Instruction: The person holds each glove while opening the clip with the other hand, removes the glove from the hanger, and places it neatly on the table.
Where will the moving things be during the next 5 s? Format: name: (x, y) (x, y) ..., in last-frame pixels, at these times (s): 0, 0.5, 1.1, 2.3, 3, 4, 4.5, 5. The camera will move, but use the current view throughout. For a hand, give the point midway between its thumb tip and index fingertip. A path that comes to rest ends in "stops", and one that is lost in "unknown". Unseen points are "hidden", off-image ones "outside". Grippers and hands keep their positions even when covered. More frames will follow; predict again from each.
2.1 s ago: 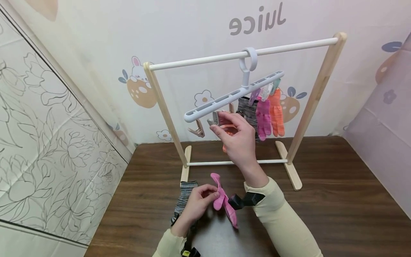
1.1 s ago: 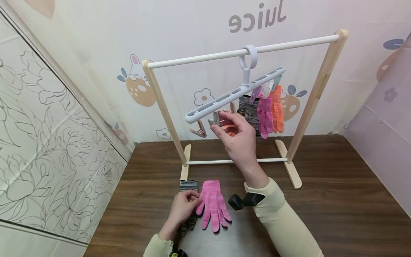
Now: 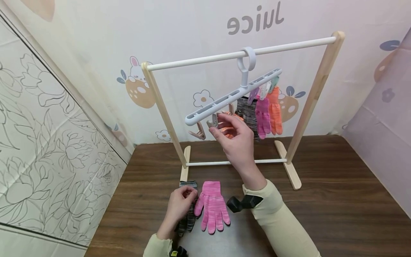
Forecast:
left hand: (202, 193) (202, 192) (202, 191) (212, 192) (213, 185) (216, 148) (220, 141) (226, 131)
right hand: (220, 122) (222, 122) (236, 116) (233, 110) (234, 110) (238, 111) stops

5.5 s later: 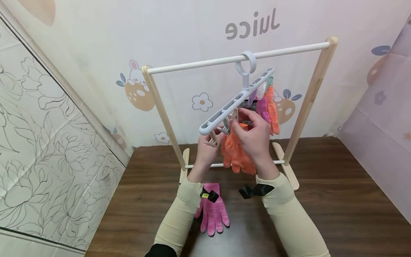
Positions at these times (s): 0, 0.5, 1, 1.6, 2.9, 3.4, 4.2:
left hand: (231, 130) (232, 133) (232, 134) (232, 135) (234, 139) (232, 142) (229, 148)

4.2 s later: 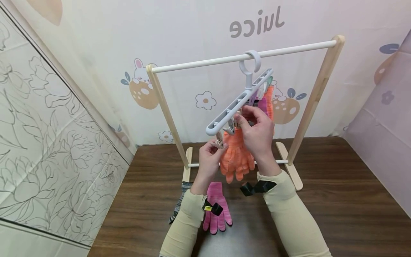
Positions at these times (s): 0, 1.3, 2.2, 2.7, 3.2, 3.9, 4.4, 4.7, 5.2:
orange knit glove: (236, 157) (228, 164) (228, 172) (231, 176) (233, 180) (240, 193) (246, 201) (248, 203) (247, 204)
left hand: (232, 147) (228, 156) (230, 164) (232, 167) (235, 170) (242, 182) (248, 188) (249, 190) (245, 189)

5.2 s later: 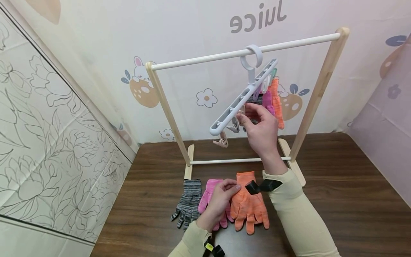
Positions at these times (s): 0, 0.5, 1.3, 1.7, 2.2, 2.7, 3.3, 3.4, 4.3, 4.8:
left hand: (247, 187) (245, 185) (242, 182) (241, 181) (241, 181) (240, 184) (239, 186) (239, 187) (237, 184) (237, 182)

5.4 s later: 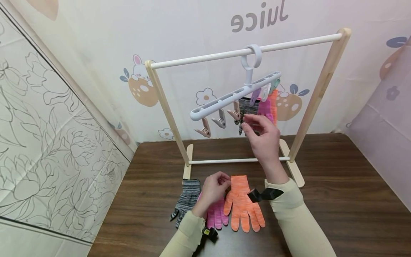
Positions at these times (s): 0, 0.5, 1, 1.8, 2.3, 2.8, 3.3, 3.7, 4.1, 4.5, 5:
gray and black striped glove: (248, 111) (248, 111) (248, 111) (248, 111) (248, 111) (248, 111) (248, 111) (248, 111) (248, 111) (248, 111) (256, 138)
left hand: (237, 182) (237, 181) (237, 180) (238, 179) (237, 178) (236, 174) (238, 170) (239, 163) (240, 147) (247, 134) (252, 123)
right hand: (251, 119) (262, 122) (269, 123) (265, 124) (264, 128) (262, 131) (260, 135) stops

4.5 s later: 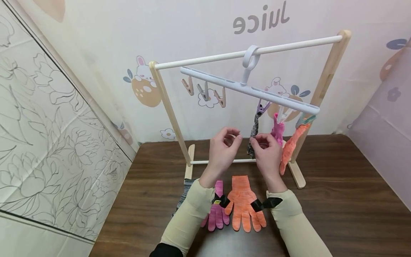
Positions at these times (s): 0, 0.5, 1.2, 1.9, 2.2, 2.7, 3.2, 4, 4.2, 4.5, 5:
gray and black striped glove: (254, 133) (256, 134) (256, 136) (255, 146) (255, 147) (255, 148) (257, 148) (258, 147) (259, 149) (260, 150) (261, 153)
left hand: (248, 134) (253, 123) (263, 108) (273, 105) stops
right hand: (260, 138) (262, 135) (264, 136) (264, 138) (265, 138) (264, 139) (266, 139) (269, 142) (271, 144) (271, 145) (273, 149)

